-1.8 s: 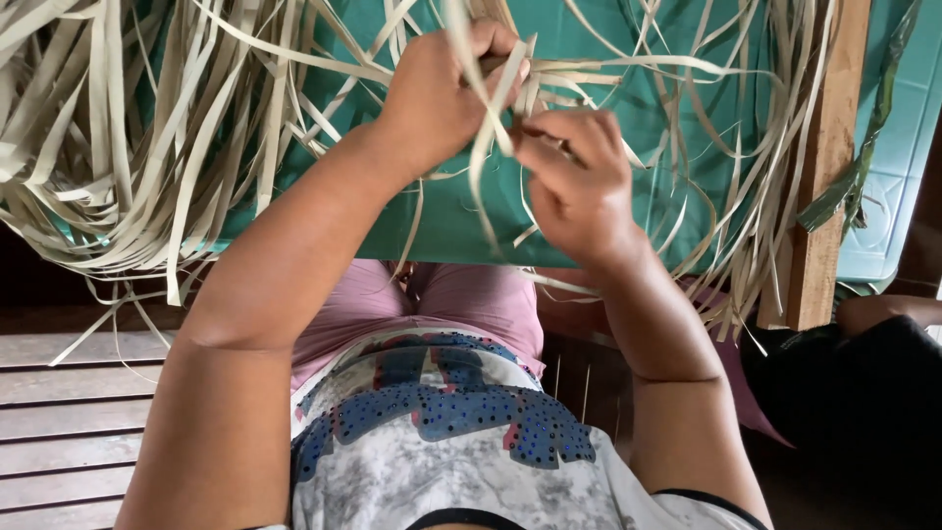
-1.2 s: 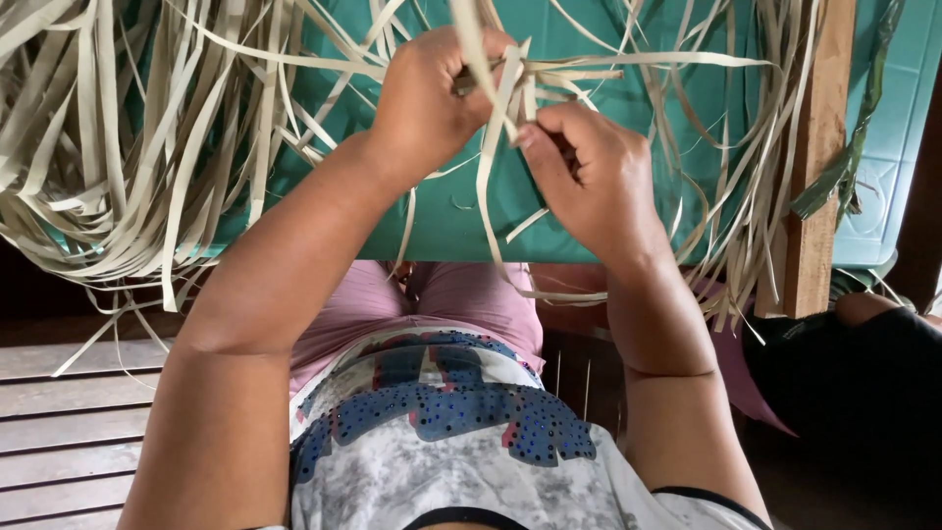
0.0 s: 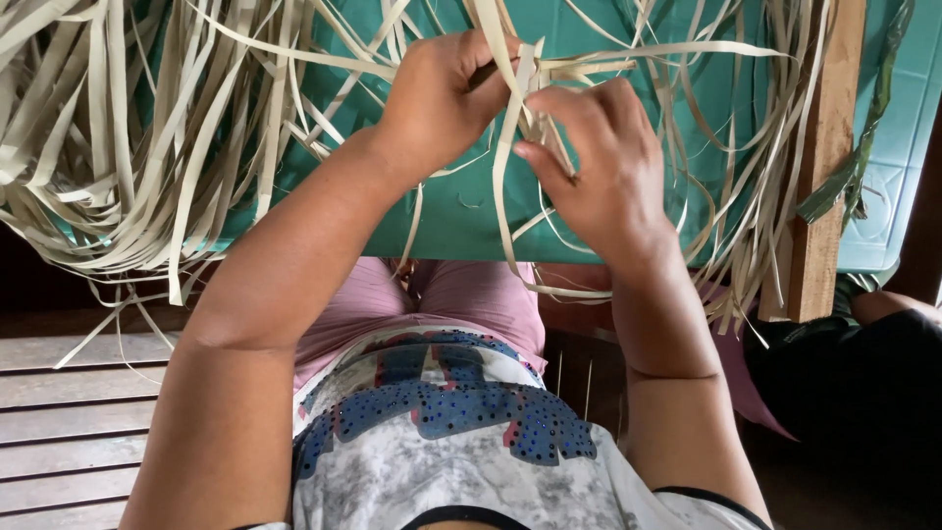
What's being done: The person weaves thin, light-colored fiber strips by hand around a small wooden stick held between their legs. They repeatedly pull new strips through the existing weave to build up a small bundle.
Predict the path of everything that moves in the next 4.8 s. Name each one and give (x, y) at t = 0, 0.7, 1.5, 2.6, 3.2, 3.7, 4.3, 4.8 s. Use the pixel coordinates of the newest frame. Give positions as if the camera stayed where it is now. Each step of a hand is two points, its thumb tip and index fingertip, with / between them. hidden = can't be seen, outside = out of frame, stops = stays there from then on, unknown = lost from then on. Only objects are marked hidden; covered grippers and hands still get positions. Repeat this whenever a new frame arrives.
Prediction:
small woven piece of pale fiber strips: (527, 82) (537, 91) stops
left hand: (510, 66)/(506, 97) (523, 81)/(498, 107) (540, 87)/(505, 116) (523, 89)/(528, 102) (531, 101)/(520, 112) (536, 108)/(532, 113) (531, 82)/(522, 100) (529, 88)/(522, 102)
right hand: (519, 141)/(537, 99) (578, 10)/(590, 29) (531, 78)/(537, 60) (525, 112)/(520, 112) (547, 84)/(548, 87) (551, 85)/(550, 96) (586, 101)/(589, 102) (552, 86)/(556, 89)

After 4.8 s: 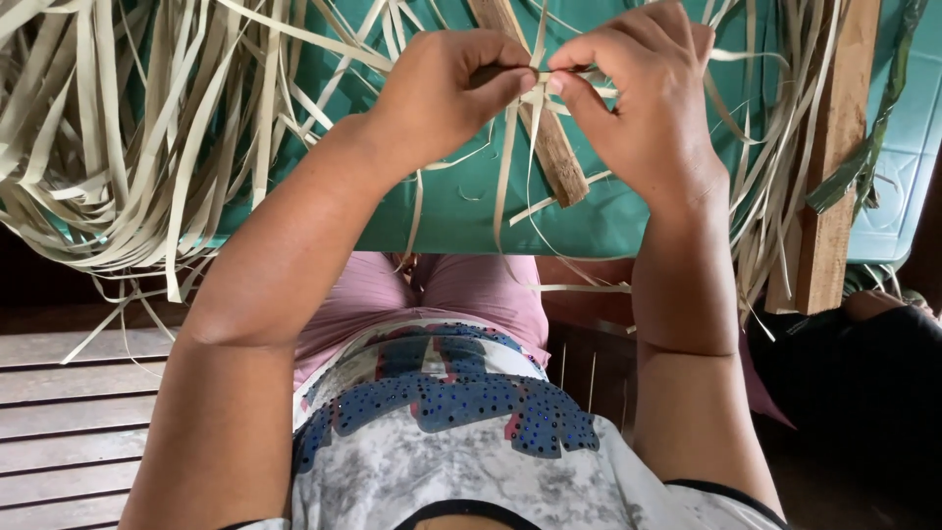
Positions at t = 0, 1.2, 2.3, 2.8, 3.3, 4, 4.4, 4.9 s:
small woven piece of pale fiber strips: (539, 84) (539, 75) (546, 102) (546, 108) (544, 91) (541, 86) (547, 107) (541, 110)
left hand: (530, 75)/(523, 91) (532, 64)/(514, 80) (540, 98)/(528, 107) (539, 108)/(529, 113) (536, 85)/(510, 96) (533, 76)/(495, 95) (540, 106)/(526, 111) (535, 111)/(527, 116)
right hand: (554, 73)/(558, 76) (578, 90)/(592, 79) (595, 59)/(582, 53) (555, 69)/(552, 39) (592, 83)/(584, 82) (597, 53)/(573, 46) (589, 57)/(569, 61) (552, 62)/(547, 36)

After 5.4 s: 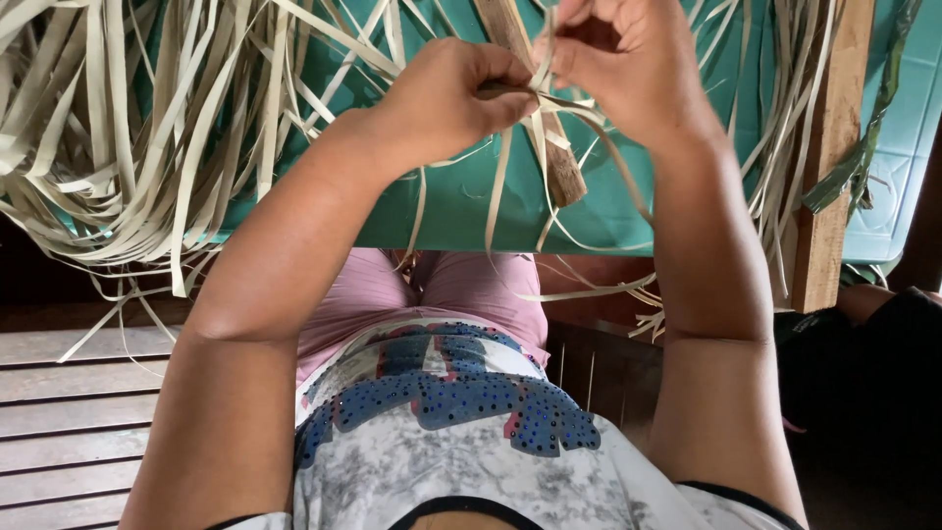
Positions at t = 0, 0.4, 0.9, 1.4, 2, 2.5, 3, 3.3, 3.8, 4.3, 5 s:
small woven piece of pale fiber strips: (540, 100) (541, 100) (540, 92) (538, 86) (536, 85) (541, 81) (543, 93) (537, 97) (539, 101) (542, 97) (544, 92)
left hand: (532, 103)/(525, 109) (533, 97)/(506, 111) (527, 81)/(519, 93) (525, 74)/(525, 84) (520, 69)/(517, 94) (527, 67)/(518, 87) (519, 85)/(533, 86) (523, 87)/(526, 96) (525, 87)/(533, 97) (529, 86)/(511, 106) (522, 77)/(518, 105)
right hand: (536, 47)/(557, 30) (544, 106)/(563, 95) (562, 94)/(578, 105) (544, 95)/(561, 95) (542, 76)/(561, 81) (552, 80)/(574, 60) (559, 80)/(578, 81) (569, 87)/(540, 92) (540, 88)/(553, 78) (550, 104)/(563, 83) (563, 78)/(560, 76)

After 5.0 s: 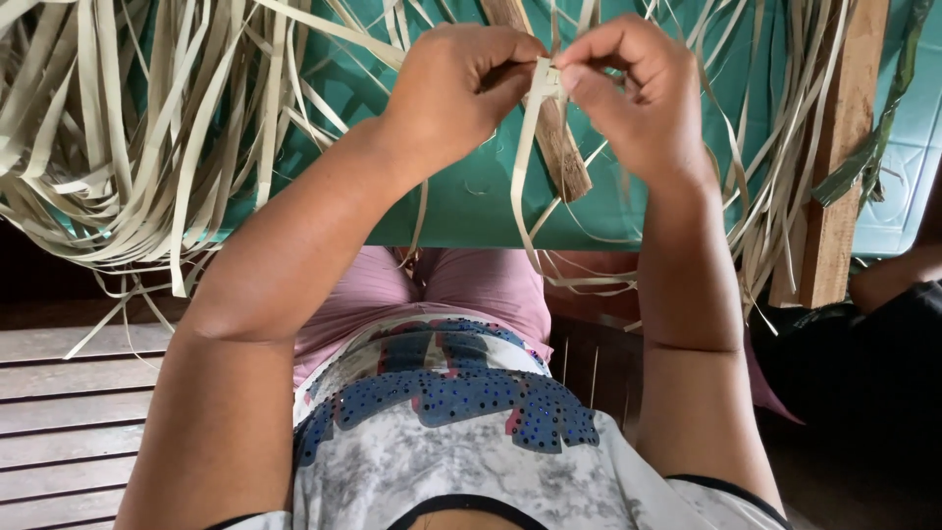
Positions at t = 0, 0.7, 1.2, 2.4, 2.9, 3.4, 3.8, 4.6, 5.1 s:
small woven piece of pale fiber strips: (548, 81) (544, 81) (542, 89) (544, 84) (539, 85) (538, 92) (544, 81) (539, 95) (537, 99)
left hand: (525, 64)/(521, 94) (530, 75)/(538, 64) (550, 74)/(532, 102) (535, 77)/(523, 90) (524, 67)/(518, 90) (527, 72)/(514, 96) (522, 67)/(491, 88) (536, 93)/(521, 100) (521, 106)/(529, 104)
right hand: (568, 66)/(564, 64) (559, 78)/(564, 72) (571, 82)/(563, 101) (580, 66)/(570, 66) (534, 121)/(579, 90) (585, 69)/(567, 87) (577, 53)/(562, 64) (552, 54)/(555, 58) (581, 18)/(644, 42)

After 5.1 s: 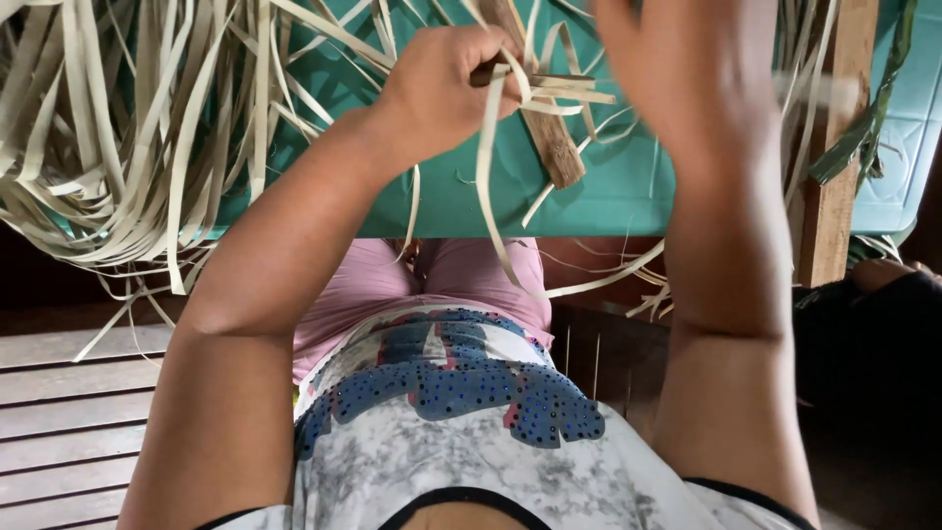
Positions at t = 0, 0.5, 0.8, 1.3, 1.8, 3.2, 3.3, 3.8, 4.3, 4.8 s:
small woven piece of pale fiber strips: (525, 90) (528, 86) (528, 85) (528, 89) (526, 90) (515, 77) (512, 77) (516, 57) (512, 14) (509, 22)
left hand: (510, 97)/(518, 95) (519, 78)/(518, 85) (514, 78)/(523, 87) (524, 86)/(517, 92) (529, 85)/(526, 90) (536, 70)/(525, 76) (521, 63)/(517, 65) (514, 33)/(465, 60) outside/(454, 9) (509, 2)/(458, 28)
right hand: (565, 6)/(629, 28) (545, 47)/(552, 63) (537, 41)/(544, 63) (538, 55)/(543, 50) (532, 82)/(555, 75) (533, 71)/(541, 65) (530, 104)/(514, 68) (647, 28)/(622, 68) (653, 40)/outside (520, 138)/(514, 143)

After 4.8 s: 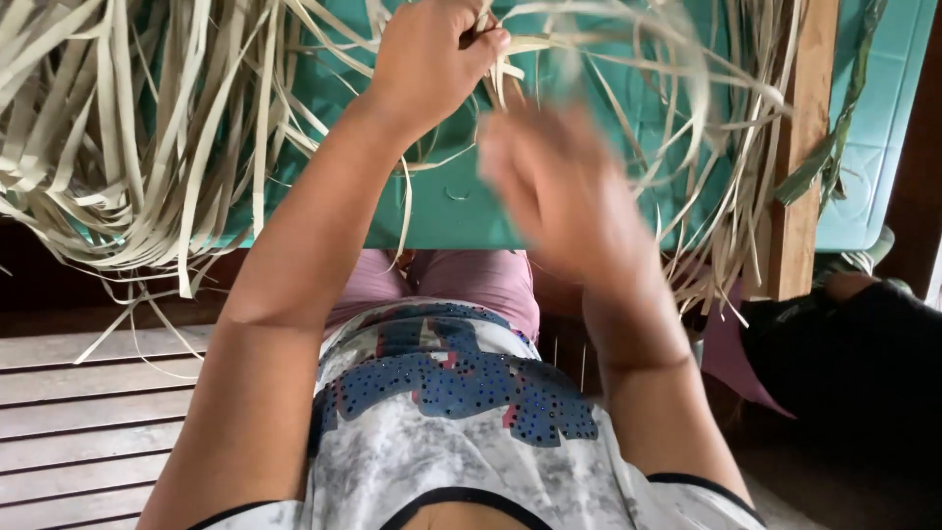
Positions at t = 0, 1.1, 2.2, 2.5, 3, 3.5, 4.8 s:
small woven piece of pale fiber strips: (497, 50) (486, 22) (515, 107) (512, 94) (499, 45) (509, 72) (512, 104)
left hand: (498, 32)/(451, 56) (483, 9)/(492, 6) (527, 95)/(464, 109) (521, 82)/(457, 96) (508, 31)/(446, 62) (517, 65)/(462, 91) (527, 103)/(511, 91)
right hand: (504, 158)/(499, 161) (648, 178)/(632, 158) outside outside (560, 180)/(570, 152) (609, 151)/(598, 160) (507, 123)/(534, 134)

